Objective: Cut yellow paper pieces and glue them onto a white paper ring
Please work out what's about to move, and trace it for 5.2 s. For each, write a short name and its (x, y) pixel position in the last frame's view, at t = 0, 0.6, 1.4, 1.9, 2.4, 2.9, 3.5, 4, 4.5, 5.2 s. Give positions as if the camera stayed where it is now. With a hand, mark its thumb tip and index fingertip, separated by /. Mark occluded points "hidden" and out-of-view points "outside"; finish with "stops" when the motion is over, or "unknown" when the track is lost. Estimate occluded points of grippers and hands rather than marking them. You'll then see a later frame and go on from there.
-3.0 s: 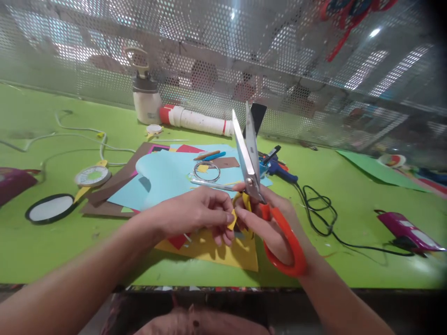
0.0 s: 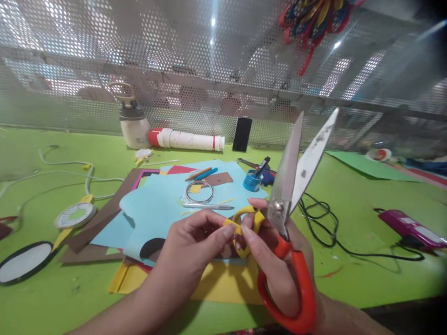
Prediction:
red and yellow handled scissors: (279, 219) (287, 223) (246, 232) (236, 237) (227, 242) (229, 235) (226, 237) (226, 238) (225, 239) (229, 238)
small yellow paper piece: (233, 226) (236, 226) (203, 201) (185, 183) (184, 184) (190, 182) (196, 176) (196, 180) stops
left hand: (239, 227)/(231, 236) (239, 229)/(234, 235) (204, 200)/(201, 209) (189, 184)/(189, 193) (187, 184)/(188, 190) (192, 183)/(192, 189) (199, 178)/(198, 183) (199, 181)/(201, 185) (201, 182)/(201, 187) (200, 184)/(198, 190)
right hand: (248, 230)/(253, 206) (250, 233)/(258, 208) (241, 255)/(225, 227) unknown

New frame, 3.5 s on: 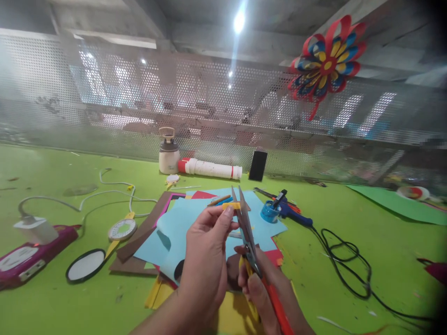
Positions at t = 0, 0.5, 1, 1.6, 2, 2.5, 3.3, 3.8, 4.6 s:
red and yellow handled scissors: (254, 262) (253, 263) (252, 263) (255, 264) (280, 261) (304, 297) (299, 303) stops
small yellow paper piece: (231, 206) (231, 209) (231, 209) (231, 210) (235, 218) (242, 233) (241, 236) stops
left hand: (233, 207)/(232, 212) (234, 210)/(234, 213) (235, 211)/(235, 215) (233, 212)/(231, 217) (238, 218)/(238, 225) (247, 237)/(242, 243) (244, 238)/(241, 243) (245, 239)/(242, 244) (244, 240)/(240, 247)
right hand: (248, 270)/(233, 256) (247, 273)/(235, 271) (247, 272)/(235, 273) (247, 271)/(236, 262) (276, 274)/(259, 256) (310, 331)/(273, 284) (301, 330)/(267, 284) (297, 324)/(269, 287) (295, 327)/(269, 290)

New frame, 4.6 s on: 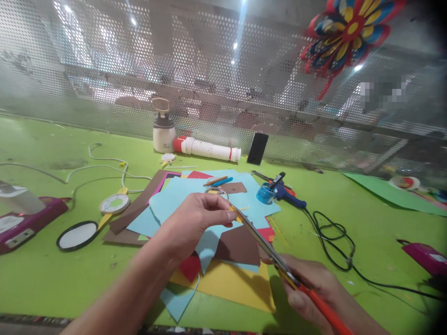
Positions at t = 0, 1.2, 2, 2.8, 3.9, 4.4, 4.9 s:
red and yellow handled scissors: (286, 274) (284, 273) (287, 240) (327, 259) stops
small yellow paper piece: (236, 214) (236, 215) (237, 207) (245, 215) (244, 211) (250, 220) (249, 221)
left hand: (239, 216)/(235, 222) (240, 216)/(233, 221) (241, 208)/(234, 215) (251, 217)/(245, 223) (252, 210)/(248, 217) (261, 225)/(252, 231) (259, 227)/(247, 224)
right hand: (283, 294)/(260, 262) (279, 295)/(257, 259) (288, 249)/(284, 232) (249, 215)/(249, 222) (255, 210)/(252, 214) (257, 213)/(253, 221) (254, 214)/(250, 223)

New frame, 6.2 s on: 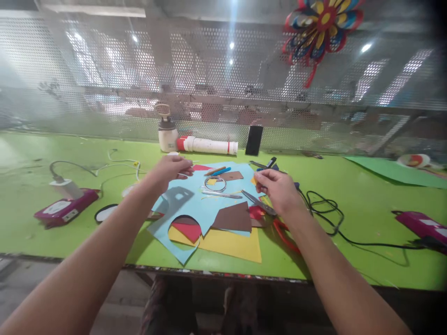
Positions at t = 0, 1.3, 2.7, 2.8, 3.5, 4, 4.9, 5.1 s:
small yellow paper piece: (254, 181) (279, 168) (257, 185) (252, 183) (255, 188) (255, 189) (241, 201) (236, 206)
white paper ring with yellow strap: (128, 193) (128, 193) (134, 193) (145, 194) (220, 202) (227, 207) (224, 213) (224, 214)
white paper clock dial: (132, 190) (132, 190) (136, 190) (147, 192) (221, 202) (225, 207) (197, 199) (196, 199)
left hand: (195, 163)/(191, 166) (190, 197)/(190, 195) (139, 191)/(138, 185) unknown
right hand: (253, 173)/(257, 178) (282, 161)/(284, 166) (255, 178)/(259, 183) (250, 177)/(255, 182) (253, 181)/(257, 186) (254, 181)/(257, 186) (238, 192)/(245, 200) (232, 197)/(239, 205)

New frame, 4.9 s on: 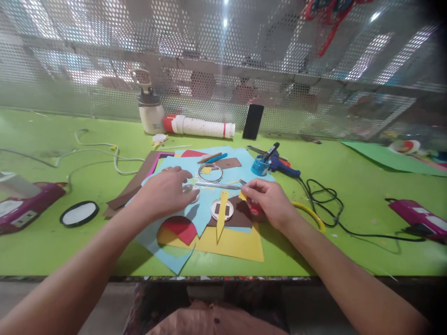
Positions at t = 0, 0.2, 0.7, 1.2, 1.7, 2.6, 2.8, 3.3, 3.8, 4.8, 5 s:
small yellow paper piece: (242, 196) (236, 201) (229, 208) (229, 215) hidden hidden hidden (222, 192) hidden hidden hidden
white paper ring with yellow strap: (222, 210) (223, 211) (223, 214) (223, 215) (224, 213) (228, 203) (226, 202) (223, 198) (222, 195) (212, 188) (213, 186)
left hand: (198, 189)/(191, 184) (219, 201)/(210, 202) (223, 211)/(214, 207) (218, 211)/(214, 208) (224, 206)/(220, 199) (231, 203)/(235, 196) (231, 201)/(231, 194) (229, 202)/(234, 186) (231, 199)/(233, 187) (220, 190)/(222, 185) (219, 189)/(219, 185)
right hand: (240, 186)/(247, 194) (232, 193)/(239, 200) (229, 205)/(234, 210) (228, 209)/(229, 214) (231, 202)/(230, 208) (225, 193)/(225, 197) (223, 193)/(224, 197) (225, 187)/(220, 190) (232, 183)/(232, 185) (295, 162)/(294, 159) (299, 183)/(298, 181)

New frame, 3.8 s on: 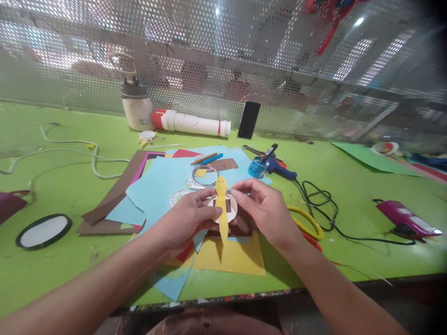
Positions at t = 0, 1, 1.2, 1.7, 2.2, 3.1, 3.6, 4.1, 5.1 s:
white paper ring with yellow strap: (222, 207) (211, 200) (211, 197) (214, 203) (216, 202) (211, 201) (209, 199) (210, 201) (211, 205)
blue hot glue gun: (276, 167) (276, 167) (276, 167) (281, 165) (281, 169) (282, 186) (262, 205) (257, 210) (252, 213)
left hand: (232, 211)/(233, 196) (219, 201)/(220, 194) (218, 200)/(218, 195) (222, 207)/(222, 198) (220, 205)/(223, 198) (217, 206)/(220, 198) (215, 201)/(219, 191) (214, 201)/(218, 189) (216, 206)/(223, 193)
right hand: (232, 193)/(232, 193) (293, 165)/(292, 162) (298, 188)/(296, 185) (288, 174)/(289, 168) unknown

